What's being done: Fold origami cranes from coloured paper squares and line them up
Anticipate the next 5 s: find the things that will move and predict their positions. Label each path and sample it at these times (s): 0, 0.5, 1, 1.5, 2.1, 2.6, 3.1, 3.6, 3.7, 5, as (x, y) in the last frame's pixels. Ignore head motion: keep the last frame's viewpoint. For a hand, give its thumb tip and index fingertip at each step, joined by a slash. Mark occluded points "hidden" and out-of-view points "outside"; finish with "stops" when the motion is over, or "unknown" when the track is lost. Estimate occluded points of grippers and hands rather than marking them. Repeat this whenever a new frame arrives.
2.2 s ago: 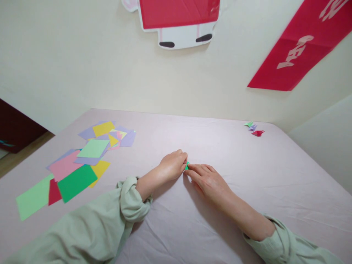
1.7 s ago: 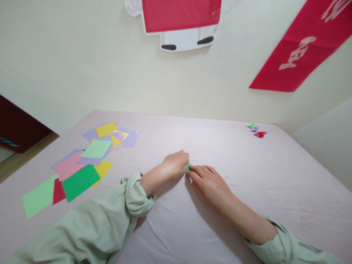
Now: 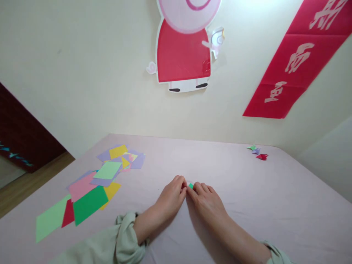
green folded origami paper: (191, 186) (193, 190) (193, 191) (191, 192) (191, 188) (192, 192) (189, 191) (189, 190) (190, 189) (189, 194)
left hand: (184, 189)/(186, 191) (190, 205)/(194, 198) (187, 197)/(192, 191) (189, 196)/(190, 189) (190, 190)/(190, 194) (191, 190)/(190, 197) (188, 183)/(185, 195) (188, 182)/(186, 194) (187, 182)/(187, 191) (191, 190)/(189, 197)
right hand: (195, 196)/(188, 191) (201, 190)/(191, 182) (201, 188)/(193, 185) (196, 191)/(194, 190) (195, 189)/(194, 189) (195, 187)/(195, 196) (195, 192)/(191, 190) (194, 190)/(193, 189) (195, 189)/(194, 189) (191, 192)/(196, 201)

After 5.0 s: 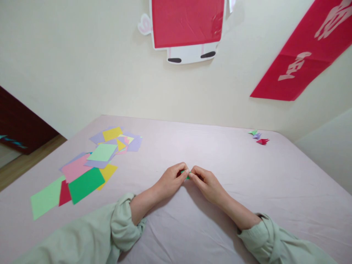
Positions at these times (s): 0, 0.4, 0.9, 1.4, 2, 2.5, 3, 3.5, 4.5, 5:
green folded origami paper: (188, 175) (189, 174) (192, 174) (190, 172) (187, 167) (188, 172) (187, 171) (190, 174) (190, 168) (190, 168)
left hand: (190, 172)/(187, 178) (189, 171)/(187, 179) (189, 171)/(187, 180) (190, 171)/(185, 177) (187, 165)/(182, 174) (187, 166)/(186, 174) (186, 167)/(187, 165) (189, 174)/(188, 173) (189, 171)/(190, 174) (188, 174)/(192, 172)
right hand: (190, 174)/(194, 183) (193, 172)/(193, 176) (196, 171)/(195, 174) (194, 170)/(195, 174) (191, 173)/(190, 173) (195, 173)/(189, 169) (193, 172)/(190, 172) (195, 170)/(191, 170) (190, 172)/(190, 167) (192, 172)/(191, 166)

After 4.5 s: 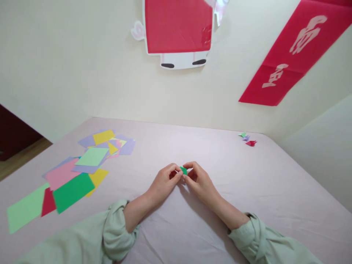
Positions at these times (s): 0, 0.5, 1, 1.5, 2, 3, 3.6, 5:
left hand: (183, 173)/(184, 177) (182, 177)/(187, 175) (183, 177)/(186, 173) (182, 176)/(184, 170) (181, 175)/(185, 170) (184, 177)/(186, 169) (183, 177)/(186, 169) (179, 180)/(186, 168)

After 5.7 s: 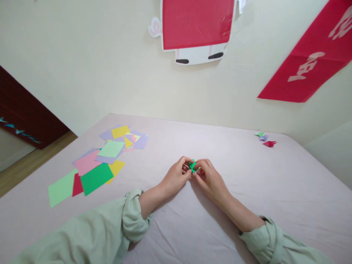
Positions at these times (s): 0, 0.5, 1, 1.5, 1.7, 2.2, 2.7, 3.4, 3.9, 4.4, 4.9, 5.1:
green folded origami paper: (193, 166) (193, 166) (195, 170) (195, 171) (196, 172) (195, 169) (199, 170) (195, 173) (194, 172) (196, 172) (194, 175) (196, 175)
left hand: (190, 173)/(195, 165) (191, 173)/(195, 161) (193, 177)/(198, 163) (193, 178)/(196, 175) (192, 179)/(194, 177) (192, 177)/(195, 175) (197, 175)/(198, 168) (197, 173)/(199, 169) (193, 173)/(199, 169) (195, 172)/(199, 173) stops

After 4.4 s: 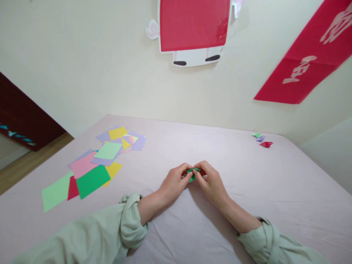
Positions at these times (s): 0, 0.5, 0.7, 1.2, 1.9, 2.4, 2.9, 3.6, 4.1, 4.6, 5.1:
left hand: (192, 174)/(196, 175) (191, 172)/(193, 174) (191, 172)/(193, 175) (191, 172)/(193, 175) (191, 169)/(187, 171) (188, 169)/(185, 170) (189, 171)/(186, 171) (187, 170)/(187, 168) (186, 173)/(188, 171) (185, 170)/(187, 170) (189, 171)/(190, 170)

